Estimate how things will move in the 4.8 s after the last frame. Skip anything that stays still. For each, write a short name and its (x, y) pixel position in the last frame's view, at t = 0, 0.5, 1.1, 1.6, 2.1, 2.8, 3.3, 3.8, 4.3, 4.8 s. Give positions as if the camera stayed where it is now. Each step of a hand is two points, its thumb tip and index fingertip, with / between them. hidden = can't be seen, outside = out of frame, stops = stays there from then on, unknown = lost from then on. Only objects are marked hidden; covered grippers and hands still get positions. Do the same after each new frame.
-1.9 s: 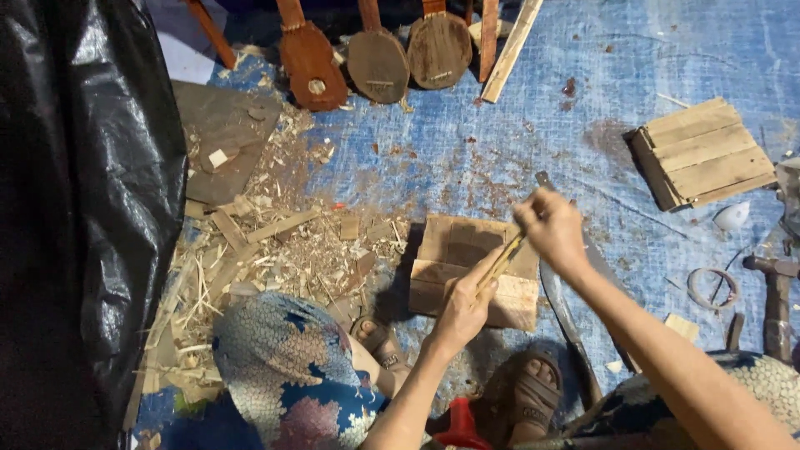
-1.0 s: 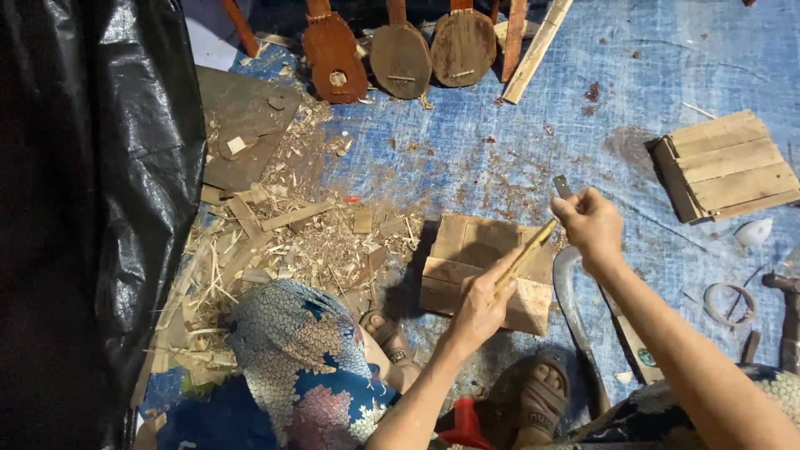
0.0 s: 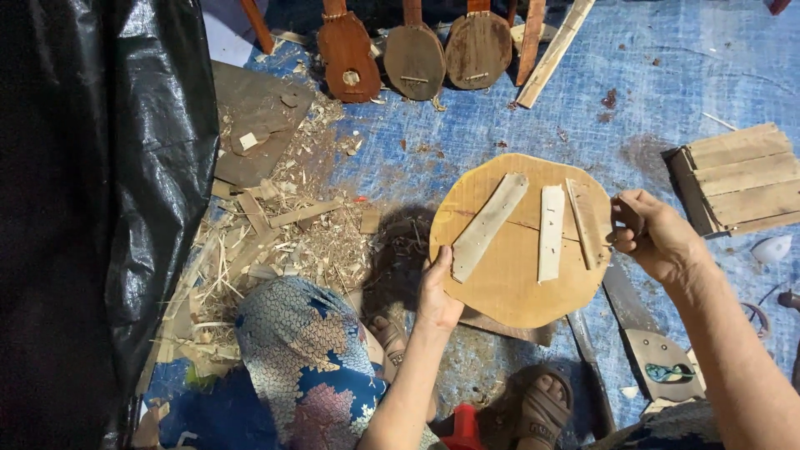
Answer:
round wooden soundboard with braces: (521, 240) (547, 255) (551, 269) (556, 270) (565, 264) (546, 275) (533, 299) (535, 309) (541, 293) (546, 292)
small piece of sandpaper: (628, 217) (597, 220) (579, 227) (587, 229) (609, 222) (581, 230) (563, 263) (569, 263) (580, 246) (587, 244)
left hand: (447, 250)/(463, 238) (523, 288)/(530, 263) (538, 304)/(548, 258) (528, 311)/(552, 265) (525, 312)/(549, 266) (521, 307)/(537, 266) (512, 330)/(530, 290) (511, 339)/(532, 298) (513, 328)/(531, 288) (514, 327)/(536, 287)
right hand: (628, 192)/(624, 201) (600, 208)/(601, 208) (592, 203)/(597, 212) (594, 207)/(597, 216) (608, 203)/(611, 212) (589, 215)/(590, 224) (573, 250)/(576, 255) (576, 243)/(573, 256) (590, 228)/(582, 241) (594, 229)/(589, 248)

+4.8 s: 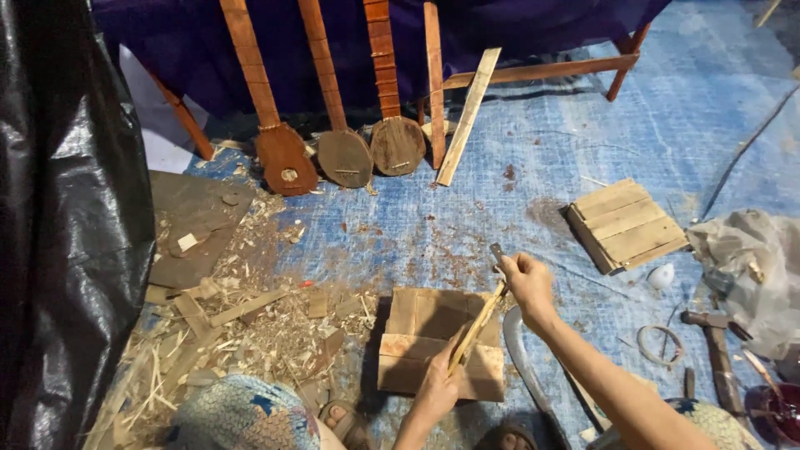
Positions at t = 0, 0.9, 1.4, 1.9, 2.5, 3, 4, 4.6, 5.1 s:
round wooden soundboard with braces: (478, 325) (469, 314) (461, 323) (462, 322) (462, 324) (458, 325) (459, 314) (455, 298) (462, 299)
small piece of sandpaper: (502, 275) (496, 265) (482, 288) (478, 284) (476, 287) (466, 294) (514, 260) (529, 283) (503, 277)
left hand: (457, 366)/(467, 322) (450, 359)/(459, 324) (468, 352)/(461, 302) (464, 346)/(464, 309) (463, 345)/(465, 310) (465, 339)/(465, 305) (429, 331)/(429, 316) (395, 323)/(409, 308) (437, 321)/(443, 331)
right hand: (505, 260)/(505, 278) (499, 251)/(501, 265) (483, 262)/(483, 282) (481, 261)/(477, 273) (476, 260)/(471, 271) (463, 264)/(465, 275) (518, 244)/(515, 257) (513, 273)/(510, 276) (516, 244)/(514, 241)

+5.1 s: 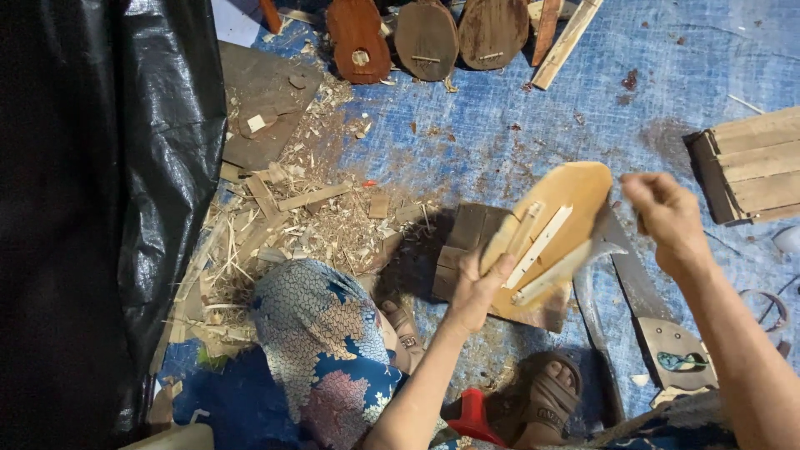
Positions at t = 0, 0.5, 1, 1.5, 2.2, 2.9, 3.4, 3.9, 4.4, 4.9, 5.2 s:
round wooden soundboard with braces: (548, 238) (534, 247) (540, 248) (541, 246) (549, 251) stops
small piece of sandpaper: (599, 222) (569, 210) (573, 203) (577, 200) (576, 204) (571, 209) (574, 209) (568, 211) (572, 213) (570, 211) (574, 206)
left hand: (513, 256)/(517, 268) (529, 264)/(535, 233) (533, 271)/(542, 239) (537, 274)/(542, 242) (538, 274)/(552, 243) (539, 283)/(547, 243) (541, 284)/(550, 244) (540, 277)/(546, 240) (542, 281)/(551, 244) (540, 279)/(547, 242) (537, 278)/(543, 242)
right hand: (627, 186)/(624, 182) (584, 183)/(577, 199) (580, 173)/(585, 185) (580, 171)/(591, 185) (568, 190)/(583, 201) (569, 196)/(582, 208) (567, 202)/(581, 211) (561, 196)/(579, 214) (565, 200)/(590, 219) (568, 202)/(581, 210) (572, 195)/(586, 208)

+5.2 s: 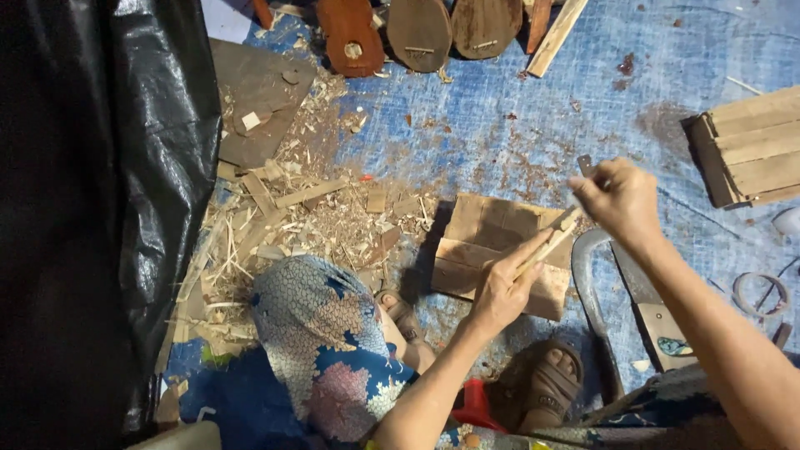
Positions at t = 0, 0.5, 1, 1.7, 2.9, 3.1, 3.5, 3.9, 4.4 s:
small piece of sandpaper: (576, 194) (581, 185) (584, 180) (559, 199) (561, 207) (571, 205) (553, 217) (568, 203) (578, 201)
right hand: (574, 183)/(588, 196) (575, 170)/(581, 185) (592, 162)/(582, 184) (563, 169)/(562, 193) (555, 176)/(560, 201) (569, 166)/(570, 192) (555, 173)/(559, 199) (564, 167)/(568, 190) (573, 166)/(571, 187)

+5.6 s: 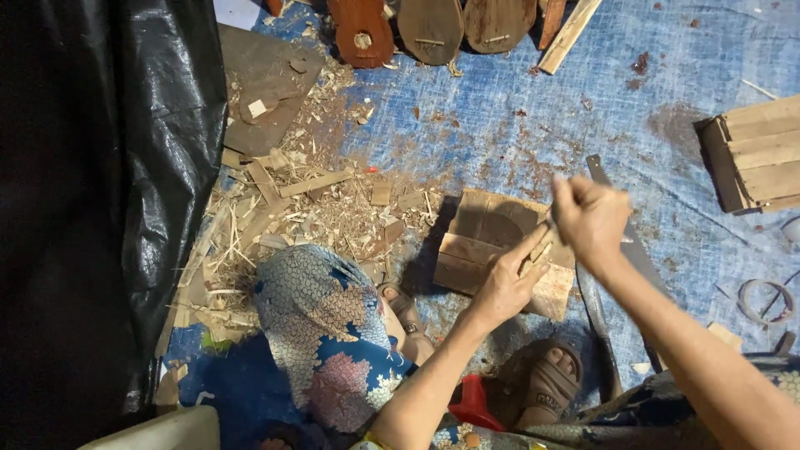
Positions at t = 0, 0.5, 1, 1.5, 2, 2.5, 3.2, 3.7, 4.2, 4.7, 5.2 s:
round wooden soundboard with braces: (538, 250) (551, 241) (550, 242) (551, 241) (550, 242) (550, 241) (547, 247) (545, 253) (544, 248) (546, 249) (557, 248)
small piece of sandpaper: (552, 221) (578, 196) (579, 197) (579, 195) (578, 198) (577, 200) (566, 209) (563, 217) (563, 206) (564, 214) (577, 206)
left hand: (548, 267)/(552, 225) (550, 270)/(561, 225) (548, 272)/(558, 230) (548, 273)/(556, 232) (550, 274)/(556, 231) (550, 264)/(553, 229) (540, 277)/(552, 228) (538, 281)/(555, 230) (533, 278)/(550, 225) stops
right hand: (552, 184)/(552, 209) (587, 163)/(573, 191) (586, 165)/(572, 195) (588, 165)/(576, 191) (590, 168)/(576, 195) (586, 170)/(578, 198) (574, 174)/(573, 208) (573, 175)/(576, 206) (571, 174)/(571, 206) (578, 178)/(563, 211) (586, 168)/(587, 203)

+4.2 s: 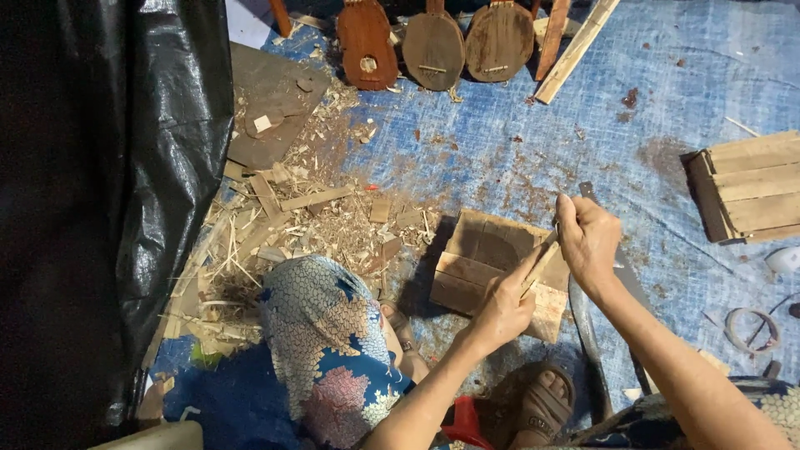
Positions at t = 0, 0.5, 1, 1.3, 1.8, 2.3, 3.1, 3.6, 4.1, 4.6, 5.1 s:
small piece of sandpaper: (556, 226) (558, 234) (570, 227) (564, 224) (564, 223) (564, 222) (548, 246) (561, 230) (562, 231) (561, 230) (551, 242)
left hand: (527, 295)/(545, 243) (527, 296)/(547, 244) (527, 300)/(550, 255) (528, 300)/(552, 250) (528, 299)/(551, 249) (538, 300)/(550, 248) (538, 292)/(555, 248) (536, 287)/(558, 237) (545, 287)/(559, 240) (541, 288)/(560, 242) (535, 285)/(553, 247)
right hand: (564, 197)/(563, 227) (570, 201)/(556, 232) (578, 191)/(579, 225) (573, 197)/(565, 228) (575, 198)/(559, 226) (575, 198)/(559, 227) (549, 212)/(563, 241) (570, 199)/(567, 230) (571, 200)/(558, 228) (571, 200)/(559, 229) (552, 203)/(556, 227)

